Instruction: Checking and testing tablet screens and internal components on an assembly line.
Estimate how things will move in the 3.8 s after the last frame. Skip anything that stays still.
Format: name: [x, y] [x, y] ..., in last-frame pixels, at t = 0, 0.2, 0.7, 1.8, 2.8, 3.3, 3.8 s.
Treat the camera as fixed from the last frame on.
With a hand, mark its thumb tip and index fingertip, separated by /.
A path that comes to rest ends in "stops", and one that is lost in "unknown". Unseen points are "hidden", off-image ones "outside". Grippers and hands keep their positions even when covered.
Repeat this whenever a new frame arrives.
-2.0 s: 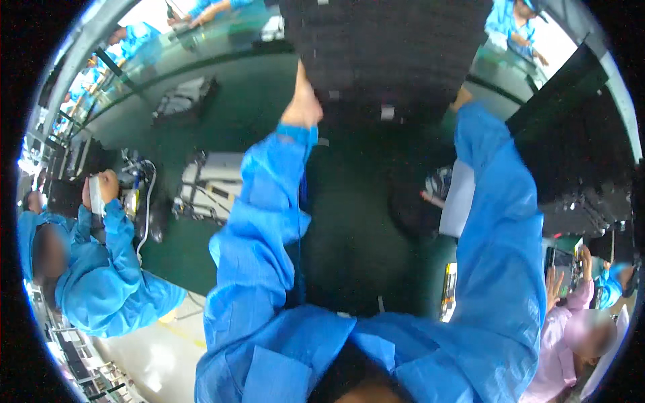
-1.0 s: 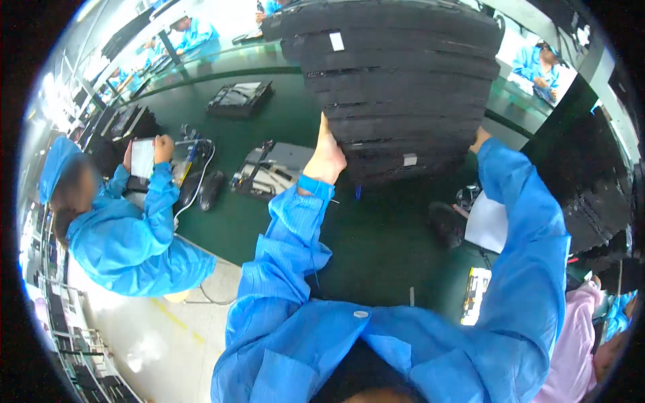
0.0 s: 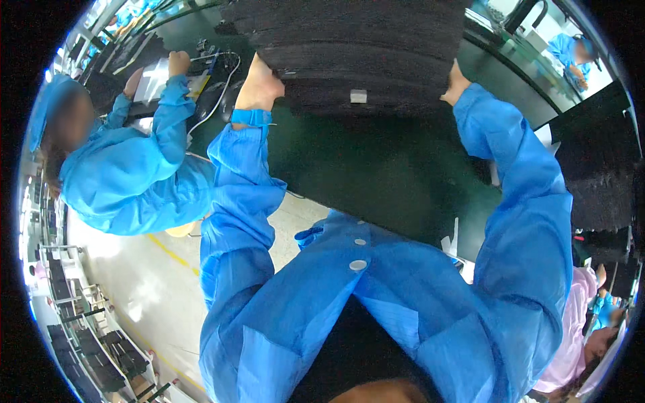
stack of black foam trays: [355, 55] [331, 55] [291, 59] [331, 71] stops
pile of tablet screen assemblies: hidden hidden hidden outside [225, 118] [320, 200] [318, 157]
left hand: [270, 44]/[289, 38] [253, 55]/[267, 49] [254, 54]/[263, 50] [191, 36]/[211, 31] [80, 204]/[82, 166] [220, 237]/[215, 205] [191, 170]/[224, 143]
right hand: [426, 53]/[411, 44] [418, 38]/[388, 43] [406, 46]/[382, 53] [436, 17]/[428, 11] [380, 238]/[388, 17] [385, 260]/[400, 186] [381, 183]/[391, 153]

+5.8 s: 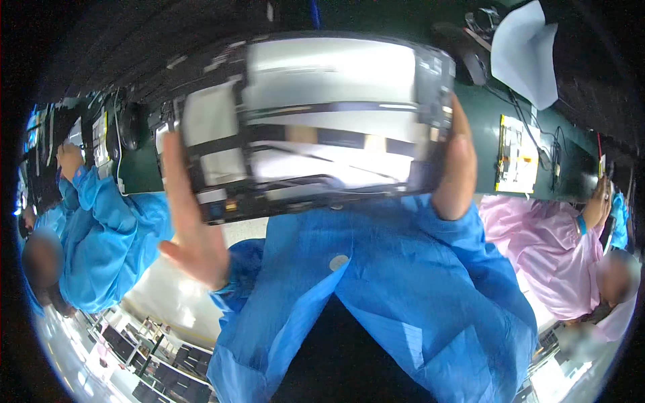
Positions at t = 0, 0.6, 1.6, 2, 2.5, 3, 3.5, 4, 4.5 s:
tablet screen with flex cables: [312, 126] [408, 142] [402, 141] [403, 141] [405, 141] [406, 140] [391, 139] [399, 136] [414, 110]
left hand: [154, 246]/[164, 144] [310, 179]/[292, 115] [357, 166]/[323, 109] [249, 391]/[483, 37] [239, 341]/outside [324, 108]/[307, 88] [243, 102]/[271, 81] [280, 58]/[299, 49] [141, 100]/[191, 21]
right hand: [461, 137]/[444, 93] [494, 162]/[492, 127] [434, 164]/[428, 130] [468, 168]/[466, 145] [498, 160]/[499, 134] [505, 163]/[494, 134] [498, 168]/[491, 137] [499, 264]/[499, 216] [531, 194]/[491, 172]

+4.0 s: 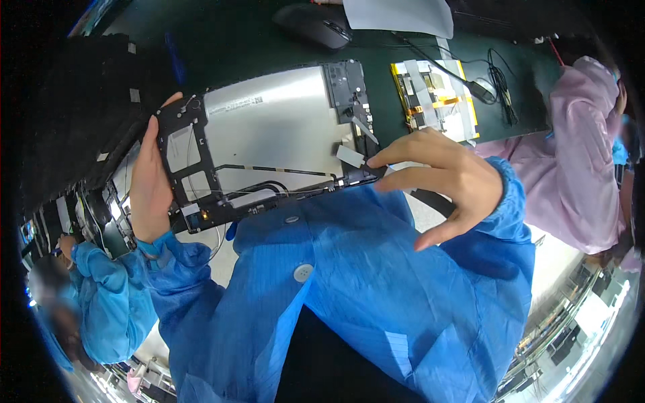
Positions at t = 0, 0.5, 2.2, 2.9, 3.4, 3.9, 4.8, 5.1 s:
tablet screen with flex cables: [267, 143] [252, 118] [317, 149] [284, 130] stops
left hand: [152, 127]/[172, 107] [67, 213]/[75, 154] [374, 82]/[381, 77] [420, 108]/[418, 100] [427, 114]/[414, 112] [397, 99]/[380, 100] stops
right hand: [419, 245]/[394, 186] [422, 143]/[372, 138] [436, 100]/[438, 96] [441, 133]/[450, 106] [444, 137]/[466, 116] [446, 109]/[466, 87] [436, 107]/[434, 98] [436, 107]/[435, 98]

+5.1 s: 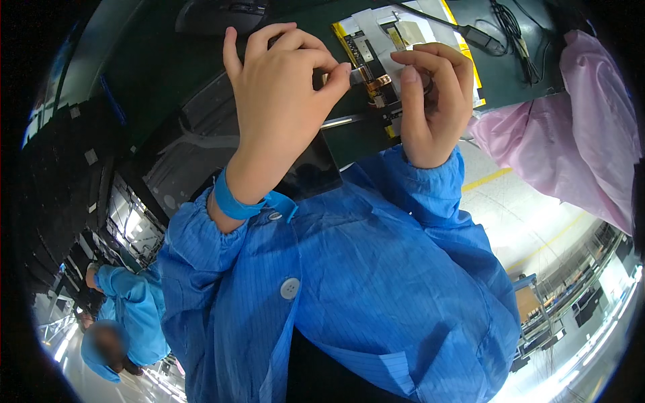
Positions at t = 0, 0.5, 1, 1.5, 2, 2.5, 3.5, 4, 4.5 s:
left hand: [345, 71]/[326, 72] [346, 68]/[327, 72] [350, 67]/[330, 69] [352, 70]/[340, 76] [354, 67]/[338, 75] [322, 34]/[331, 33] [371, 92]/[375, 80] [363, 88]/[365, 78] unknown
right hand: [406, 71]/[402, 59] [402, 73]/[397, 63] [395, 92]/[387, 77] [393, 99]/[379, 77] [388, 98]/[371, 77] [443, 92]/[426, 61] [408, 79]/[402, 46] [422, 81]/[411, 57] [408, 105]/[392, 84]

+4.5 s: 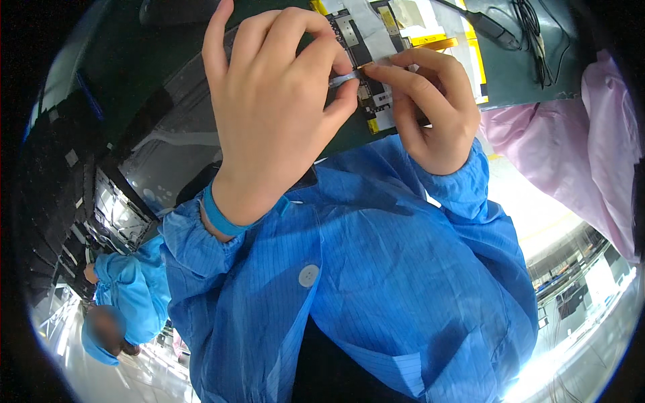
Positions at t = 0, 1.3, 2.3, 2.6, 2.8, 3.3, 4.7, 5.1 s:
right hand: [399, 95]/[380, 72] [408, 100]/[386, 71] [395, 96]/[370, 70] [403, 97]/[372, 67] [428, 52]/[401, 9] [430, 28]/outside [348, 196]/[355, 180] [276, 223]/[304, 184]

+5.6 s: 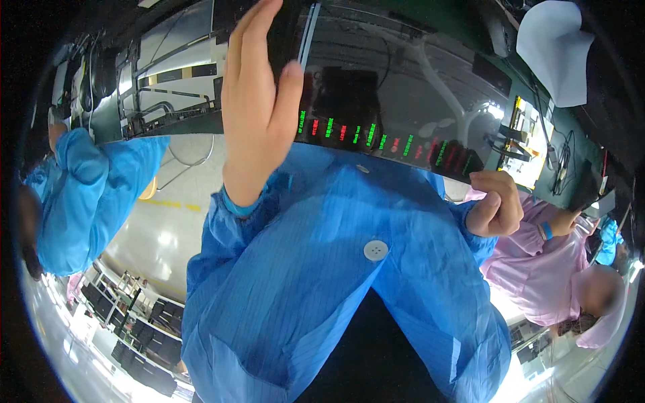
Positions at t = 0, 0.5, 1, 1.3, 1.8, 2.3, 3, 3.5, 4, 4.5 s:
clear protective film: [401, 96] [401, 96] [401, 96] [401, 96] [415, 107] [385, 117] [370, 122] [321, 157] [322, 154] [418, 97]
left hand: [296, 58]/[285, 1] outside [342, 154]/[343, 153] [266, 57]/[253, 12] [249, 65]/[234, 19] [269, 9]/outside [276, 12]/outside [295, 8]/outside [298, 9]/[301, 9] [299, 39]/[309, 44]
right hand: [494, 186]/[481, 181] [500, 187]/[488, 180] [504, 135]/[511, 114] [496, 141]/[498, 131] [496, 148]/[499, 145] [467, 175]/[476, 173] [459, 167]/[472, 168] [400, 280]/[390, 269] [390, 270]/[384, 258] [502, 148]/[561, 113]

